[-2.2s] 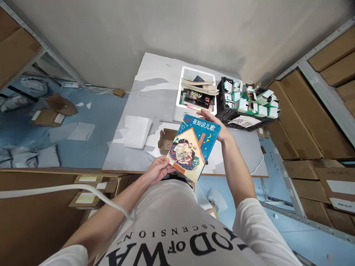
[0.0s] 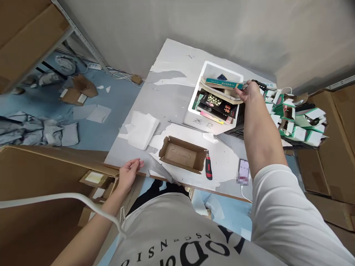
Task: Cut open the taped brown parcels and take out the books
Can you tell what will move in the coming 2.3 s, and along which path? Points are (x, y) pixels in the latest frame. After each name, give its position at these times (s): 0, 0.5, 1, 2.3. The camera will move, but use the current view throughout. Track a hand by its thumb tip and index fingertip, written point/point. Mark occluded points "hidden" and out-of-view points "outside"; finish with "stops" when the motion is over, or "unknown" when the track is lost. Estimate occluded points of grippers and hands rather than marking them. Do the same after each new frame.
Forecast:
open brown cardboard box: (184, 154) (184, 154) (179, 159) (180, 174)
left hand: (141, 160)/(140, 160) (160, 165)/(160, 158) (160, 166)/(163, 157) (162, 169)/(160, 160)
right hand: (246, 79)/(242, 80) (204, 164)/(205, 160) (192, 173)/(196, 169) (196, 182)/(197, 183)

